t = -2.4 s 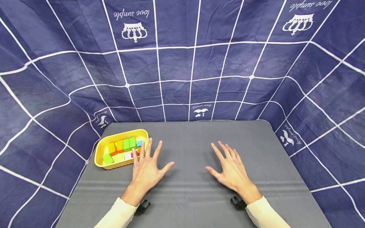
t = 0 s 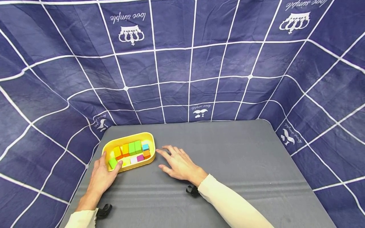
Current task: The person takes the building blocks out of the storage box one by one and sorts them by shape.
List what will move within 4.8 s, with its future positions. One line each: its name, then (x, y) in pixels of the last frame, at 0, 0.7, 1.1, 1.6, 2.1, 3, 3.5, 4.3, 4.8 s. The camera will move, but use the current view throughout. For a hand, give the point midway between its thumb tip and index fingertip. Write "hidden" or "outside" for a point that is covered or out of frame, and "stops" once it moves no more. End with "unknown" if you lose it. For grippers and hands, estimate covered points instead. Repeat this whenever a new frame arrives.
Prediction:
yellow plastic storage box: (129, 152) (140, 153) (150, 153) (162, 152) (174, 152) (190, 151) stops
green rectangular block: (138, 146) (149, 148) (158, 148) (169, 148) (181, 148) (197, 147) stops
green rectangular block: (132, 148) (143, 149) (152, 149) (164, 148) (175, 148) (191, 147) stops
orange rectangular block: (125, 150) (137, 151) (146, 150) (158, 149) (169, 148) (185, 147) stops
left hand: (107, 158) (120, 158) (130, 158) (142, 156) (155, 155) (173, 154) stops
right hand: (155, 160) (156, 164) (166, 165) (179, 165) (192, 163) (208, 155) (197, 147) stops

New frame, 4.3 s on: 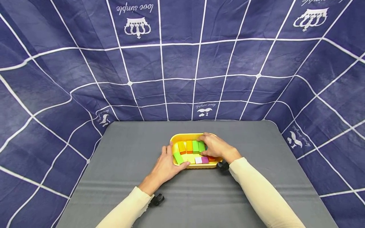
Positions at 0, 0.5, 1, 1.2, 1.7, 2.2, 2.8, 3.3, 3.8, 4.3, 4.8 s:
green rectangular block: (202, 146) (203, 147) (206, 142) (209, 139) (217, 135) (226, 137) (226, 143) stops
right hand: (197, 148) (199, 148) (202, 143) (205, 141) (215, 136) (224, 137) (224, 144) (223, 143) (218, 135) (202, 139) (194, 147)

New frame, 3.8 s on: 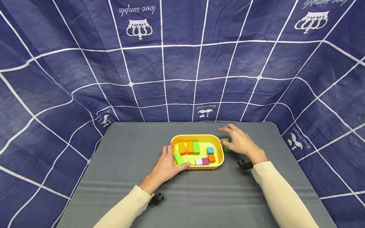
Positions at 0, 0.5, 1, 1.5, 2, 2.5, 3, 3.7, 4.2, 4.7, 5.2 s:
green rectangular block: (196, 148) (196, 148) (196, 148) (196, 148) (197, 149) (200, 147) (205, 141) (216, 138) (226, 138) (233, 140) (235, 143)
right hand: (219, 136) (203, 140) (195, 148) (192, 151) (193, 151) (196, 149) (202, 143) (214, 139) (224, 138) (232, 141) (235, 144)

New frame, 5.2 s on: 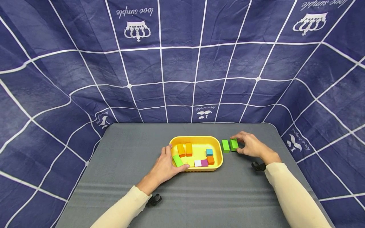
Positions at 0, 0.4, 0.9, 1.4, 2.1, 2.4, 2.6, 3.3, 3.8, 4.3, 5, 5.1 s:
right hand: (234, 145) (233, 147) (233, 147) (232, 145) (219, 140) (213, 140) (209, 141) (197, 143) (189, 148) (187, 152) (185, 154) (186, 154)

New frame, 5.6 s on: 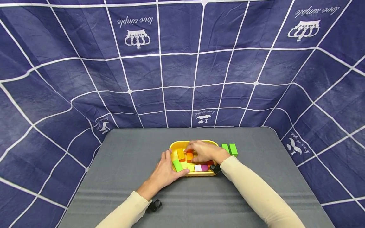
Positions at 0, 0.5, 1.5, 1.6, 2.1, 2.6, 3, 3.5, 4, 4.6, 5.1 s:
orange rectangular block: (189, 156) (191, 154) (201, 149) (203, 148) (209, 146) (216, 144) (222, 145) (232, 146) (239, 147) (241, 149) (240, 150)
right hand: (186, 159) (187, 155) (198, 150) (199, 150) (207, 147) (215, 145) (222, 145) (231, 145) (238, 147) (241, 149) (240, 151)

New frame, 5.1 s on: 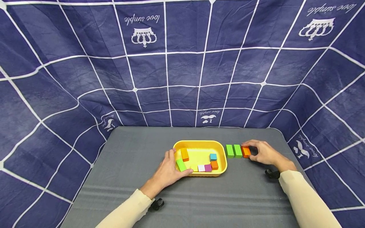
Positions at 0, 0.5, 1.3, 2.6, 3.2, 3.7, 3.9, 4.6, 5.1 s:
right hand: (245, 152) (245, 153) (246, 149) (227, 146) (212, 147) (200, 150) (196, 151) (185, 155) (182, 157)

